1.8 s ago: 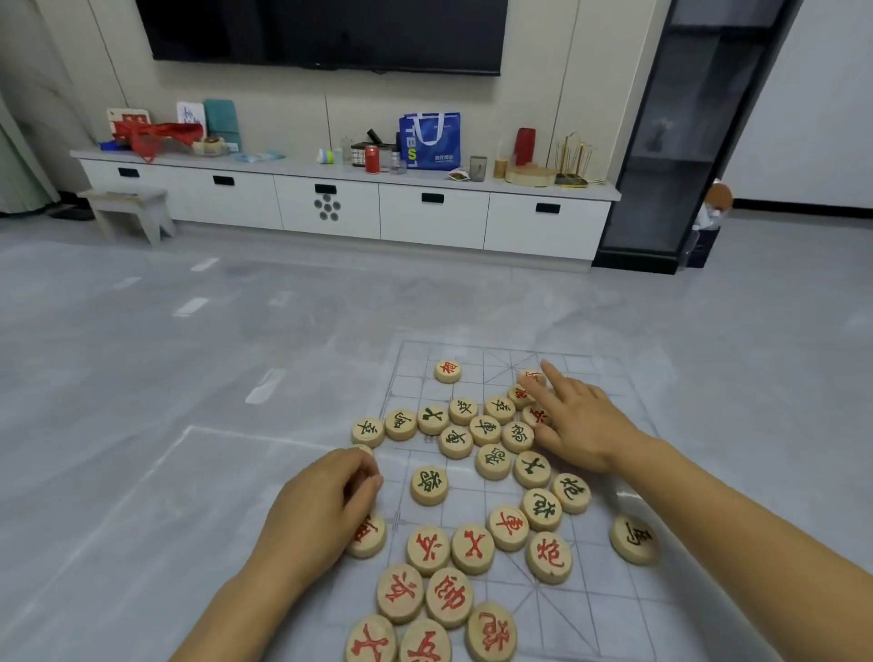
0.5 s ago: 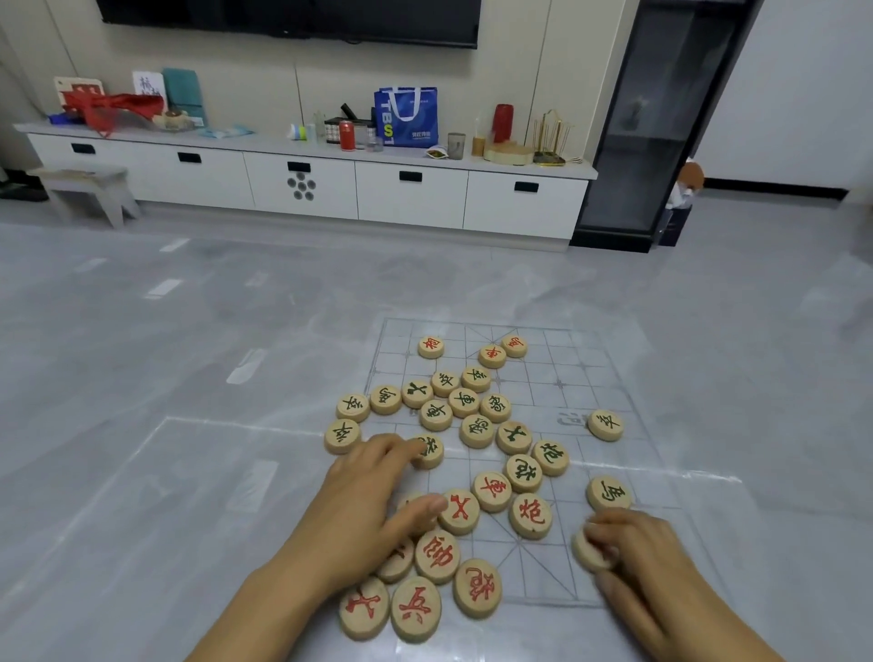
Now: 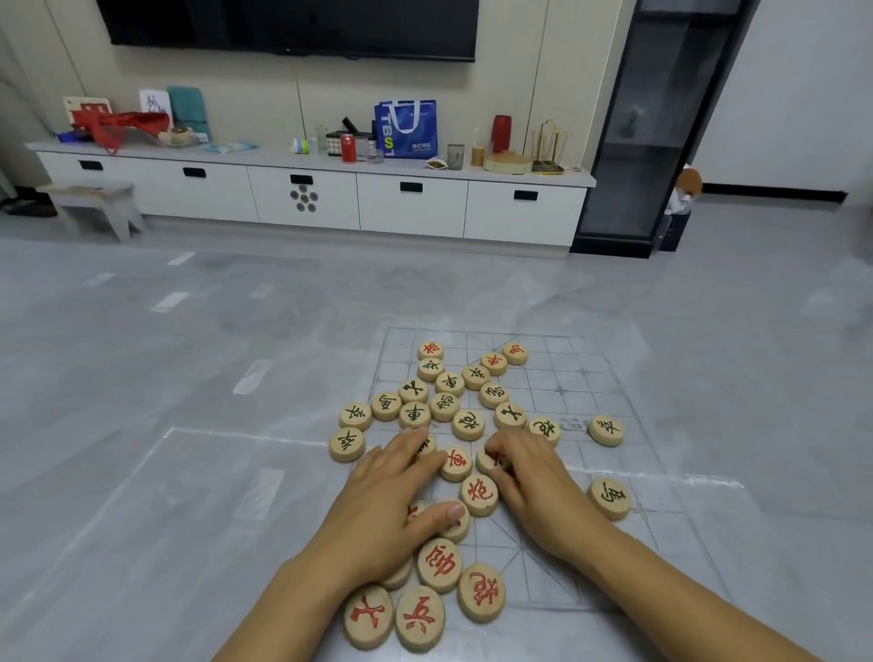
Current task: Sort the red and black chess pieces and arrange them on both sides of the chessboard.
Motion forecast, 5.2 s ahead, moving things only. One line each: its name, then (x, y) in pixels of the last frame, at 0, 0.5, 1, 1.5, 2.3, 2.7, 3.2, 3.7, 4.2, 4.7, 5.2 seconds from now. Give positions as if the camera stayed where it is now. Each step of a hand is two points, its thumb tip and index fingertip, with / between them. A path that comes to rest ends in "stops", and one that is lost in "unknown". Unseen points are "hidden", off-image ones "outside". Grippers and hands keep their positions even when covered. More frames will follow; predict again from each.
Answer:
red advisor chess piece: (452, 521) (427, 525) (428, 522) hidden hidden hidden hidden (421, 527) stops
red elephant chess piece: hidden hidden hidden hidden (494, 505) (486, 481) stops
red cannon chess piece: (479, 493) (458, 504) stops
red chariot chess piece: (494, 363) (494, 363) hidden hidden (529, 534) (523, 551) stops
red horse chess piece: (516, 354) (516, 354) (516, 354) (516, 354) (516, 354) (516, 354) (516, 354) (516, 354) (516, 354) (517, 500) (518, 501)
red chariot chess piece: (456, 463) (449, 466) (443, 470) (436, 473) stops
black horse chess piece: (608, 497) (608, 497) (608, 497) (608, 497) (608, 497) (608, 497) (608, 497) (608, 497) (608, 497) (608, 497) (593, 463)
black soldier chess piece: (346, 444) (346, 444) (346, 444) (346, 444) (346, 444) (346, 444) (346, 444) (361, 448) (377, 452) (395, 457) (407, 465)
left hand: (460, 506)/(452, 433) (471, 534)/(456, 442) (468, 521)/(461, 439) (519, 535)/(537, 522) (505, 505)/(483, 488) (495, 468)/(484, 452) (462, 452)/(455, 418) (419, 436)/(409, 407) (396, 457)/(380, 417) (403, 449)/(404, 420) (413, 442)/(414, 421)
right hand: (487, 461)/(484, 451) (466, 430)/(457, 404) (491, 354)/(481, 346) (646, 456)/(635, 451) (540, 503)/(510, 525) (529, 530)/(513, 516) (471, 380)/(454, 361) (495, 343)/(489, 338) (695, 551)/(659, 508) (582, 590)/(523, 503) (597, 467)/(590, 423)

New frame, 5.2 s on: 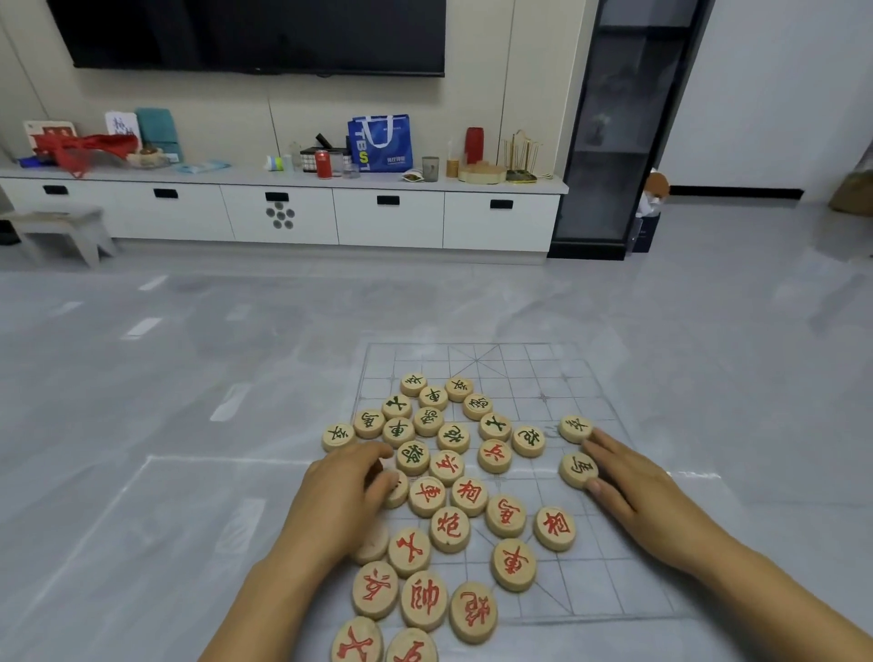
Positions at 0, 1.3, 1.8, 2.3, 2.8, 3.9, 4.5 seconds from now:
red horse chess piece: (332, 520) (332, 520) (351, 443) (392, 406) (408, 390) (343, 436) (358, 458)
black horse chess piece: (578, 470) hidden (553, 408) stops
black soldier chess piece: (391, 487) (387, 461) stops
black horse chess piece: (368, 423) (368, 423) (366, 404) hidden hidden (431, 372) (431, 372)
black soldier chess piece: (338, 437) (352, 427) hidden hidden hidden (402, 394) (402, 394)
black soldier chess piece: (576, 429) (534, 377) stops
left hand: (397, 462)/(398, 440) (361, 444)/(337, 407) (305, 427)/(291, 403) (388, 428)/(383, 388) (406, 420)/(402, 393) (349, 429)/(346, 434) (383, 447)/(367, 450)
right hand: (582, 474)/(574, 429) (411, 408)/(397, 372) (358, 431)/(337, 410) (410, 395)/(384, 375) (431, 397)/(404, 375) (450, 394)/(445, 353) (504, 400)/(488, 368)

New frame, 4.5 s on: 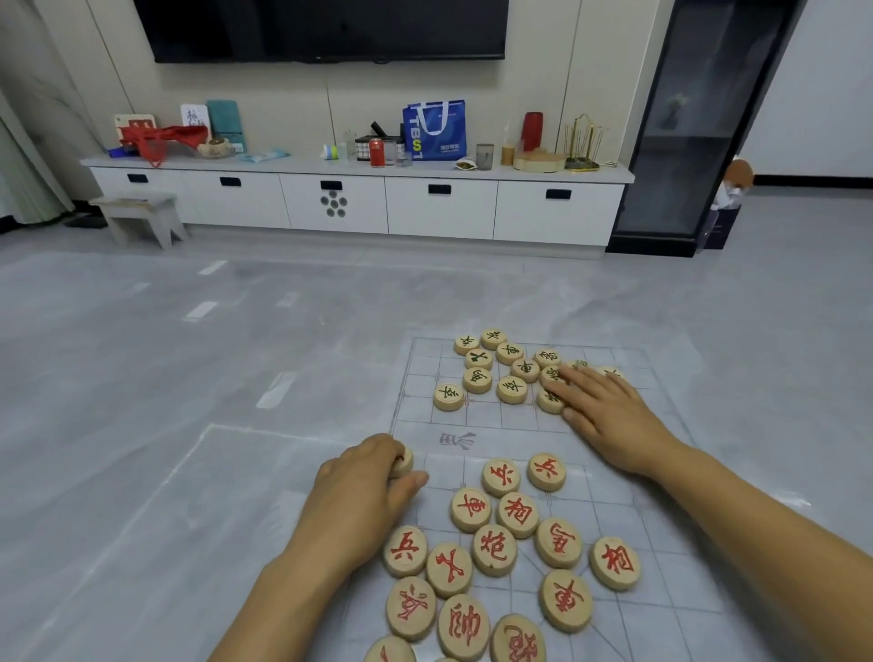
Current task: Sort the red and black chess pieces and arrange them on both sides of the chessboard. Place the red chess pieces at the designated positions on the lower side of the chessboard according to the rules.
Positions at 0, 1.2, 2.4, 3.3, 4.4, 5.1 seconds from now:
red general chess piece: (464, 625) (539, 444) hidden (558, 593) outside (574, 660)
red elephant chess piece: (615, 561) (655, 454) hidden (649, 457) stops
red elephant chess piece: (517, 513) (567, 426) (560, 398) stops
red cannon chess piece: (518, 643) (579, 472) stops
red horse chess piece: (558, 541) hidden (607, 435) stops
red soldier chess piece: (547, 471) (602, 410) (594, 409) stops
red chariot chess piece: (471, 508) (506, 393) stops
red horse chess piece: (400, 461) (471, 387) stops
left hand: (426, 453)/(409, 453) (577, 494)/(529, 400) (552, 428)/(543, 413) (538, 596)/(515, 530) outside/(584, 614) (484, 496)/(474, 464)
right hand: (560, 411)/(541, 373) (589, 488)/(567, 415) (615, 446)/(605, 425) (627, 547)/(595, 511) outside/(583, 647) (627, 486)/(621, 457)

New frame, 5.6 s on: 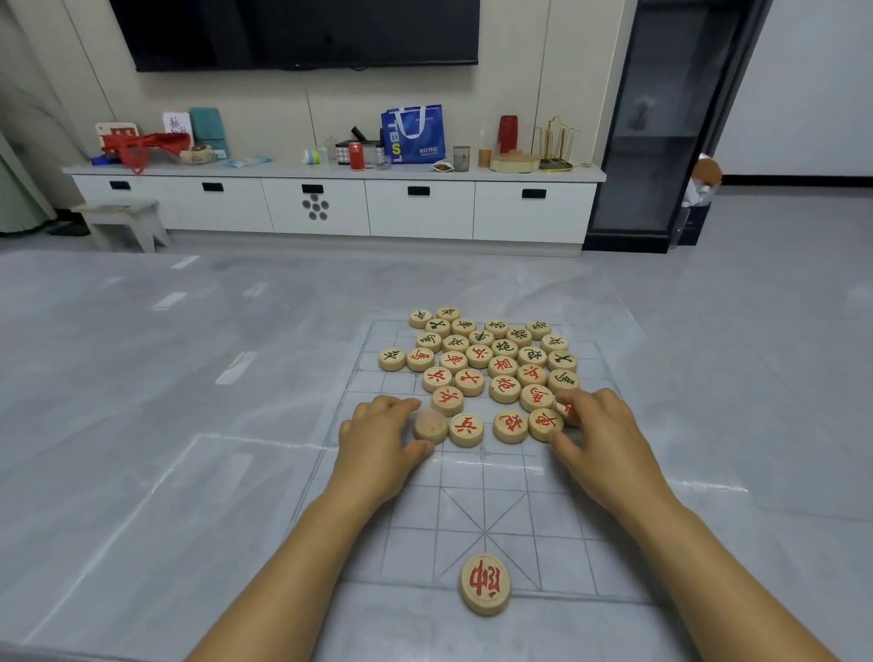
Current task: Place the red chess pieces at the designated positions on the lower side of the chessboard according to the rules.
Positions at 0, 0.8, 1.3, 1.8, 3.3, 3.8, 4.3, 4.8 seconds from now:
red advisor chess piece: (431, 426) (422, 433) (401, 462) (391, 566) (421, 580) stops
red advisor chess piece: (469, 381) (469, 381) (473, 371) (555, 558) (546, 582) stops
left hand: (433, 427)/(420, 383) (429, 437)/(421, 391) (410, 457)/(405, 426) (395, 580)/(422, 499) (432, 598)/(434, 542) (433, 594)/(435, 539) (433, 598)/(437, 531) (435, 597)/(436, 532)
right hand: (551, 417)/(554, 388) (482, 381)/(484, 358) (468, 375)/(482, 371) (526, 549)/(530, 495) (530, 601)/(524, 530) (527, 613)/(531, 556) (525, 611)/(528, 557) (525, 612)/(523, 549)

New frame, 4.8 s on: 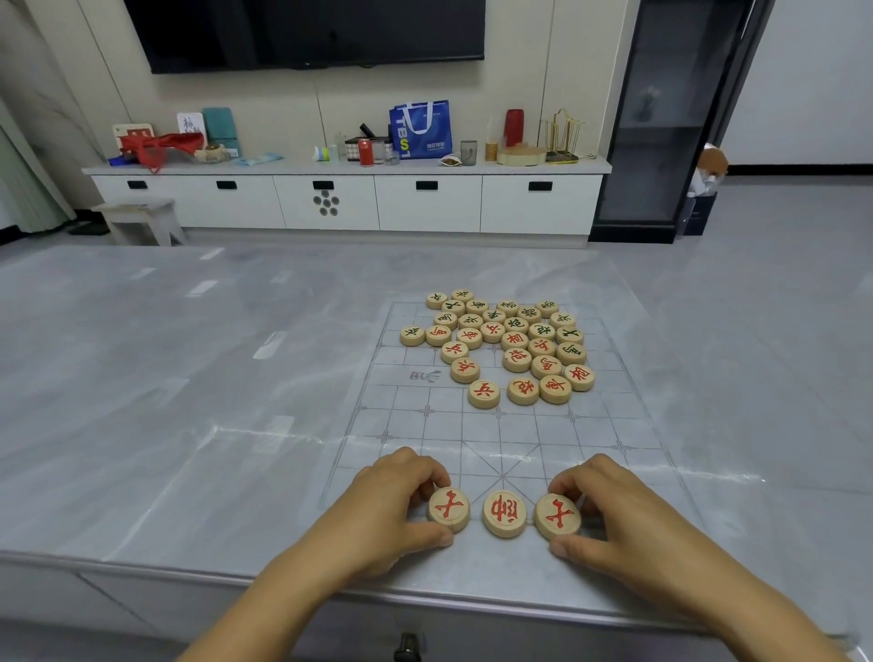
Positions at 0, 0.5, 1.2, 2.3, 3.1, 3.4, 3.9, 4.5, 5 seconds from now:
red elephant chess piece: (578, 377) (578, 377) (578, 377) (578, 377) (581, 382) (583, 414) (575, 413) stops
red elephant chess piece: (514, 341) (514, 341) (514, 341) (514, 341) (514, 341) (514, 341) (534, 330) (561, 314) (609, 429)
red soldier chess piece: (464, 370) (464, 370) (464, 370) (466, 369) (425, 395) (421, 417) stops
left hand: (461, 524)/(460, 473) (462, 526)/(459, 473) (425, 417)/(421, 399) (470, 385)/(477, 356) (423, 407)/(441, 387) (413, 422)/(431, 410) (419, 399)/(427, 385) (440, 426)/(431, 379) (429, 413)/(428, 377)
right hand: (539, 534)/(536, 486) (535, 535)/(535, 481) (591, 405)/(593, 379) (586, 388)/(586, 335) (592, 394)/(573, 366) (595, 407)/(570, 397) (500, 333)/(526, 330) (551, 311)/(565, 304) (581, 420)/(591, 381)

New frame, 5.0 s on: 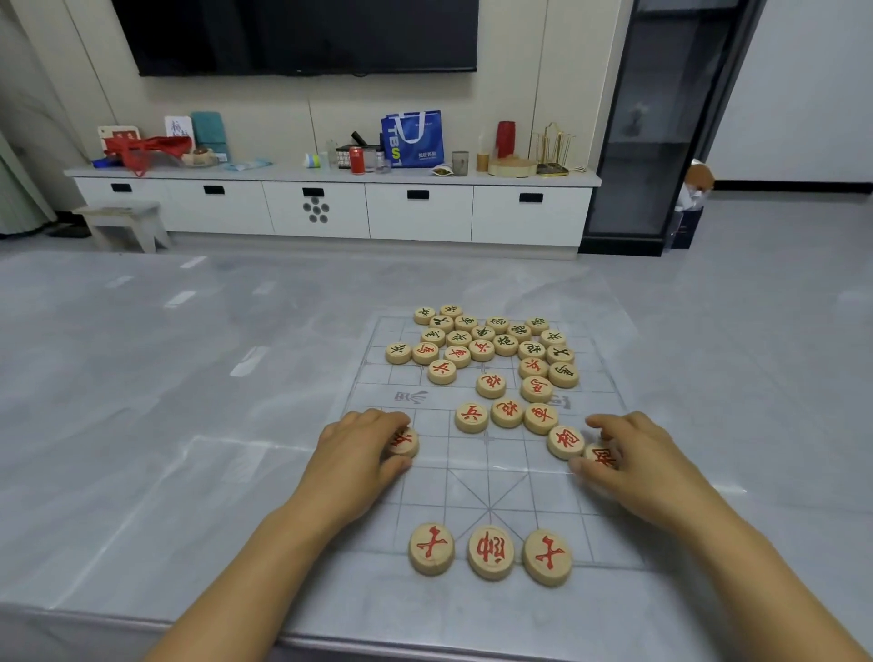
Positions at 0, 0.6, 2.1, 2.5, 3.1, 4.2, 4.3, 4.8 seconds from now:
red elephant chess piece: (565, 441) (501, 480) (377, 538) (382, 543) stops
red elephant chess piece: (602, 457) (546, 474) (605, 551) (603, 553) (600, 559) stops
red soldier chess piece: (402, 442) (390, 433) stops
left hand: (413, 439)/(414, 400) (461, 468)/(483, 459) (387, 564)/(393, 516) (394, 575)/(393, 522) (399, 580)/(397, 528) (359, 431)/(366, 406) (366, 425)/(372, 395) (399, 432)/(399, 394)
right hand: (572, 448)/(582, 405) (522, 476)/(524, 430) (588, 576)/(596, 536) (585, 579)/(593, 540) (576, 586)/(597, 543) (592, 429)/(589, 383) (579, 417)/(575, 369) (559, 396)/(547, 352)

